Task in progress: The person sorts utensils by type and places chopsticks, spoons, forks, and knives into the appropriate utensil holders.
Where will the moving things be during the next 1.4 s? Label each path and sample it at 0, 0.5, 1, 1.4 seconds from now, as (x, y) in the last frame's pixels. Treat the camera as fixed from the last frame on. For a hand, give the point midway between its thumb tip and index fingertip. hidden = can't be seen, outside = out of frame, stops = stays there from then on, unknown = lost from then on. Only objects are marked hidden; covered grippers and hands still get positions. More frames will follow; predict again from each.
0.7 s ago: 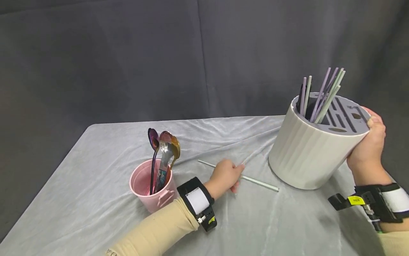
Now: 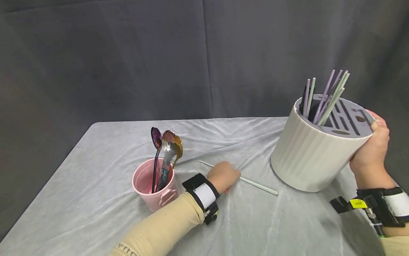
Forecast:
pale green chopstick: (239, 178) (239, 174) (238, 170) (247, 133)
left hand: (233, 175) (233, 169) (235, 162) (244, 131)

